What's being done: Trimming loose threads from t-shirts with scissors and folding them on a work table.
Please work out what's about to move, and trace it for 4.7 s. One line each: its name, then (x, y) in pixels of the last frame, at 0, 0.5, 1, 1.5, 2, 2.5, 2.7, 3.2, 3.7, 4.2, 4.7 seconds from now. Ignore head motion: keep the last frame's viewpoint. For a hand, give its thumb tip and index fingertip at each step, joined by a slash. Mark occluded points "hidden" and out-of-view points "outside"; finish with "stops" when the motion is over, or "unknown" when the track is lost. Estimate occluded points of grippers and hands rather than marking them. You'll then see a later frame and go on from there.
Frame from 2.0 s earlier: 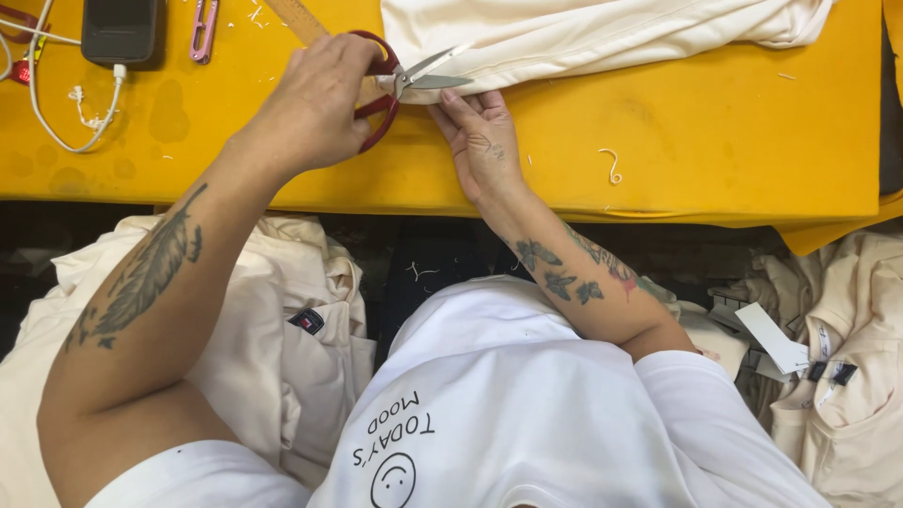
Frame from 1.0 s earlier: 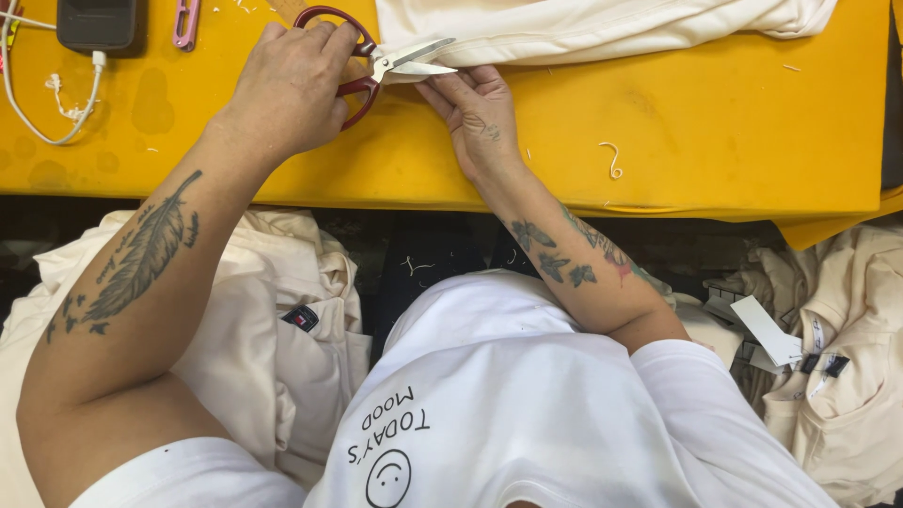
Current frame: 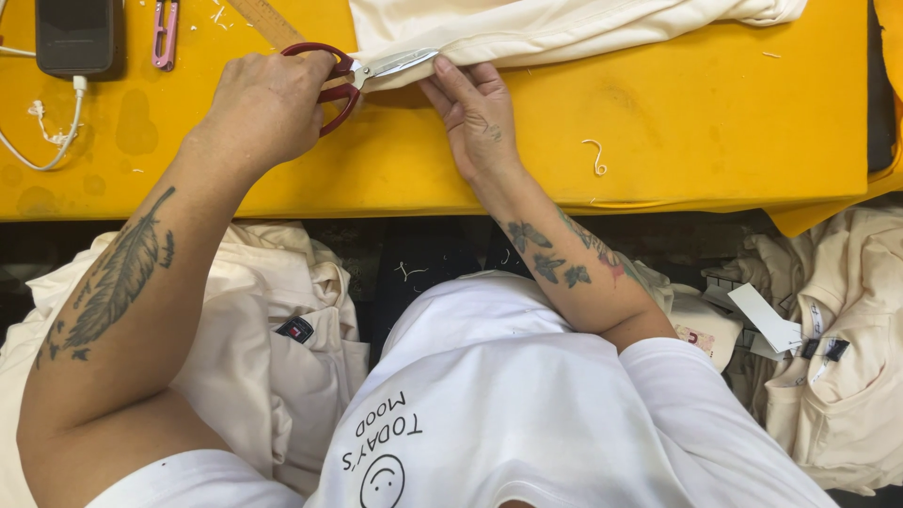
red-handled scissors: (358, 76) (377, 71) (373, 69) (384, 64) (403, 59) (408, 59) (418, 57) (430, 54) stops
cream t-shirt: (550, 28) (547, 27) (538, 27) (532, 26) stops
left hand: (312, 103)/(325, 70) (341, 100)/(335, 61) (355, 96)/(333, 66) (350, 99)/(343, 54) (356, 87)/(358, 49) (364, 87)/(375, 47) (370, 89)/(383, 40) (393, 84)/(389, 53) (400, 91)/(414, 38) (390, 75)/(391, 44) (393, 85)/(389, 52)
right hand: (439, 65)/(445, 52) (435, 76)/(440, 52) (434, 76)/(437, 53) (463, 62)/(469, 42) (459, 67)/(467, 44) (499, 48)/(507, 35) (496, 56)/(501, 35) (490, 59)/(494, 46) (494, 56)/(500, 36) (490, 61)/(496, 39) (488, 61)/(492, 42)

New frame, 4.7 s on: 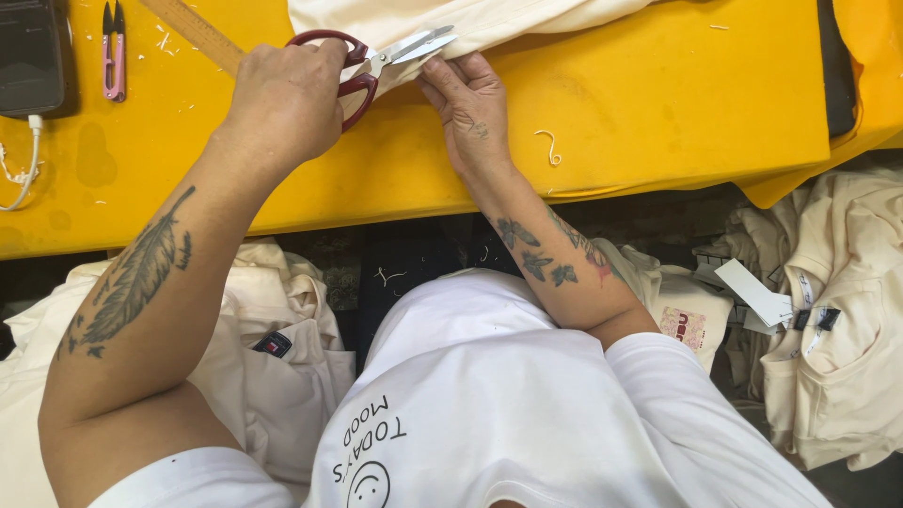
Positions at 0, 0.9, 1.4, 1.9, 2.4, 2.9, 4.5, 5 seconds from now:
red-handled scissors: (377, 62) (381, 37) (312, 56) (164, 19) (366, 56) (372, 81) (169, 3) (259, 5)
cream t-shirt: (466, 21) (466, 20) (454, 15) (390, 5) (374, 26) (378, 25) (367, 14) (416, 16)
left hand: (341, 96)/(334, 64) (382, 79)/(374, 43) (305, 87)/(298, 66) (178, 50)/(152, 22) (383, 94)/(355, 66) (357, 118)/(350, 74) (230, 12)/(197, 10) (303, 40)/(285, 28)
right hand: (429, 64)/(431, 45) (417, 70)/(423, 50) outside outside (458, 63)/(464, 27) (467, 45)/(460, 32) unknown

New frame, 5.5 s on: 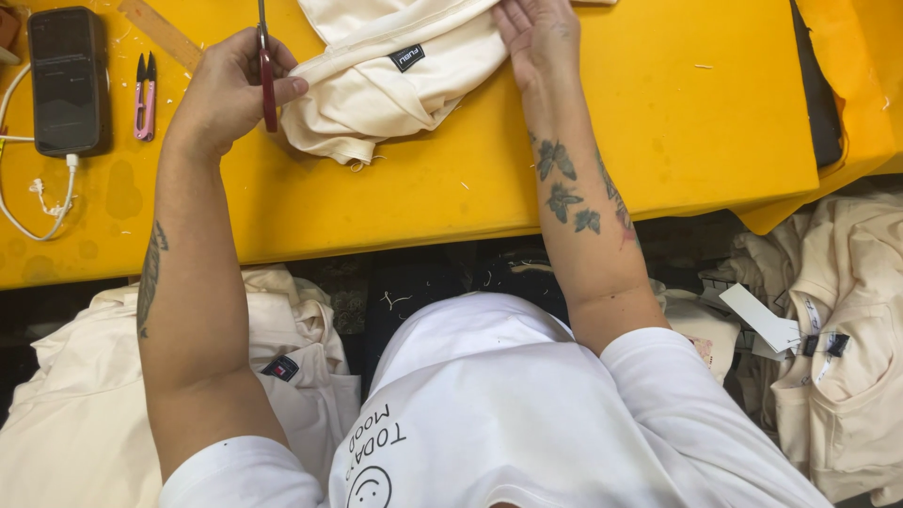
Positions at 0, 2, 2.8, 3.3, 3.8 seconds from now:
red-handled scissors: (264, 59) hidden hidden (375, 36) (391, 38)
cream t-shirt: (395, 68) (404, 88) (407, 90) (409, 89) (418, 89)
right hand: outside (441, 22)/(444, 6) (443, 23)/(443, 6) (465, 13)/outside (458, 16)/(462, 1)

